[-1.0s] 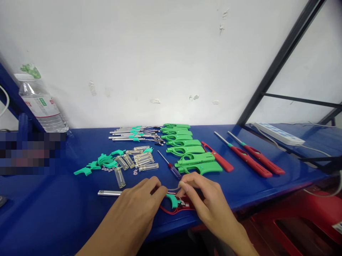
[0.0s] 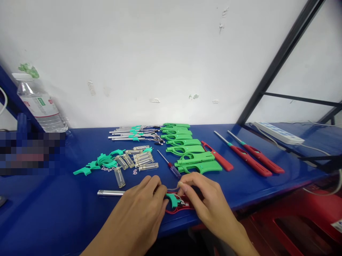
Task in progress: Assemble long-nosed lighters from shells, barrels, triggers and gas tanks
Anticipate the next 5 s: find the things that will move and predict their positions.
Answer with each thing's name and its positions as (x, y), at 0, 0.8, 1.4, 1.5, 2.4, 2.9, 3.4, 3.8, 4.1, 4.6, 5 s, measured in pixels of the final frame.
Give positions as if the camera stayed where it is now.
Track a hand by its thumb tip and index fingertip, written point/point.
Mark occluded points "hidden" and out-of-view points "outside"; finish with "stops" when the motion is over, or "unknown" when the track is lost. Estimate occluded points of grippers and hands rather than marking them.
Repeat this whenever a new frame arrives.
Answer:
clear gas tank: (149, 166) (149, 166) (149, 166) (149, 166) (152, 166) (150, 168) (150, 170) (149, 166) (149, 155) (153, 152) (143, 161)
left hand: (159, 198)/(166, 203) (143, 181)/(153, 183) (131, 171)/(135, 177) (131, 172)/(136, 177) (134, 175)/(137, 182) (132, 174)/(135, 180) (134, 176)/(136, 182) (131, 167)/(137, 169) (130, 160)/(138, 164) (135, 159)/(134, 166) (134, 159)/(134, 159)
right hand: (183, 184)/(179, 192) (183, 183)/(177, 181) (167, 176)/(161, 173) (159, 175)/(147, 167) (158, 167)/(157, 168) (156, 168)/(156, 170) (155, 169)/(156, 171) (153, 169)/(149, 164) (154, 157)/(145, 156) (150, 152)/(150, 153) (143, 169)/(142, 168)

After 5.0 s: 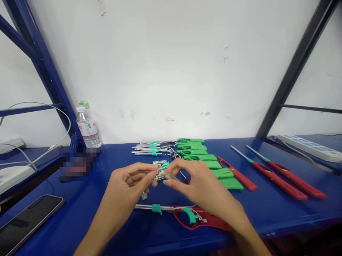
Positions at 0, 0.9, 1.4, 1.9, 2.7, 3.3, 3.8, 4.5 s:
left hand: (162, 171)/(159, 172) (162, 170)/(160, 170) (160, 172)/(160, 171) (162, 169)/(159, 172) (156, 170)/(152, 174) (159, 172)/(150, 183) (160, 173)/(148, 192) (159, 169)/(153, 172)
right hand: (167, 181)/(166, 180) (166, 182)/(167, 180) (166, 181)/(168, 179) (164, 180)/(166, 179) (166, 178)/(161, 178) (177, 175)/(161, 181) (179, 175)/(164, 182) (171, 177)/(162, 180)

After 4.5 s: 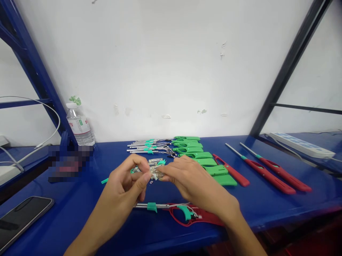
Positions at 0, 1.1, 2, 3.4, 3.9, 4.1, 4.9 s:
open red lighter shell with barrel and teal trigger: (182, 213) (181, 214) (173, 214) stops
clear gas tank: (158, 173) (171, 165) (181, 174) (187, 189) (186, 191) stops
left hand: (154, 167)/(148, 170) (164, 204)/(171, 210) (173, 200)/(176, 203) (172, 194)/(177, 203) (170, 196)/(173, 205) stops
right hand: (166, 175)/(158, 178) (170, 168)/(165, 164) (178, 177)/(182, 177) (191, 193)/(192, 189) (191, 195)/(192, 192) (190, 198)/(191, 192) (188, 201)/(191, 193)

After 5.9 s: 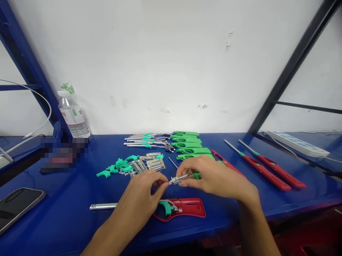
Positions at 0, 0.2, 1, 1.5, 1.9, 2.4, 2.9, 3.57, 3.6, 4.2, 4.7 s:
clear gas tank: (181, 178) (182, 179) (181, 179) (182, 180) (182, 178) (185, 184) (189, 192) (191, 197) (191, 197) (190, 199) (190, 200)
left hand: (165, 183)/(169, 186) (166, 183)/(170, 187) (166, 181)/(170, 189) (166, 183)/(171, 189) (166, 180)/(169, 186) (165, 184)/(170, 192) (156, 199)/(164, 205) stops
right hand: (181, 184)/(180, 183) (183, 183)/(183, 182) (181, 183)/(184, 184) (183, 185)/(184, 184) (182, 183)/(183, 182) (183, 191)/(183, 188) (188, 197)/(188, 194) (195, 202)/(190, 200) (195, 202)/(189, 200) (198, 198)/(190, 200) (195, 199)/(190, 206)

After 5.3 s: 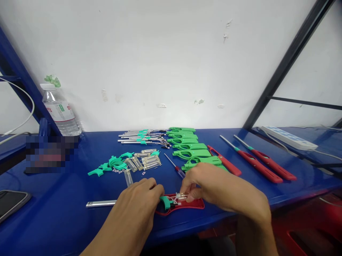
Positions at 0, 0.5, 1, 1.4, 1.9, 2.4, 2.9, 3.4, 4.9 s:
right hand: (193, 195)/(184, 203) (193, 191)/(185, 193) (193, 193)/(187, 197) (191, 194)/(186, 198) unknown

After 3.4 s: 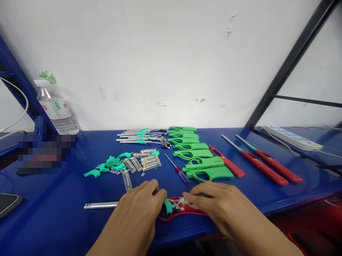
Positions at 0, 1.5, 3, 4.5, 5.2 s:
clear gas tank: (185, 201) (185, 203) (187, 201) (188, 203) (193, 201)
right hand: (198, 204)/(179, 202) (194, 204)/(181, 205) (194, 209)/(180, 197) (193, 206)/(174, 209) (236, 165)/(229, 161)

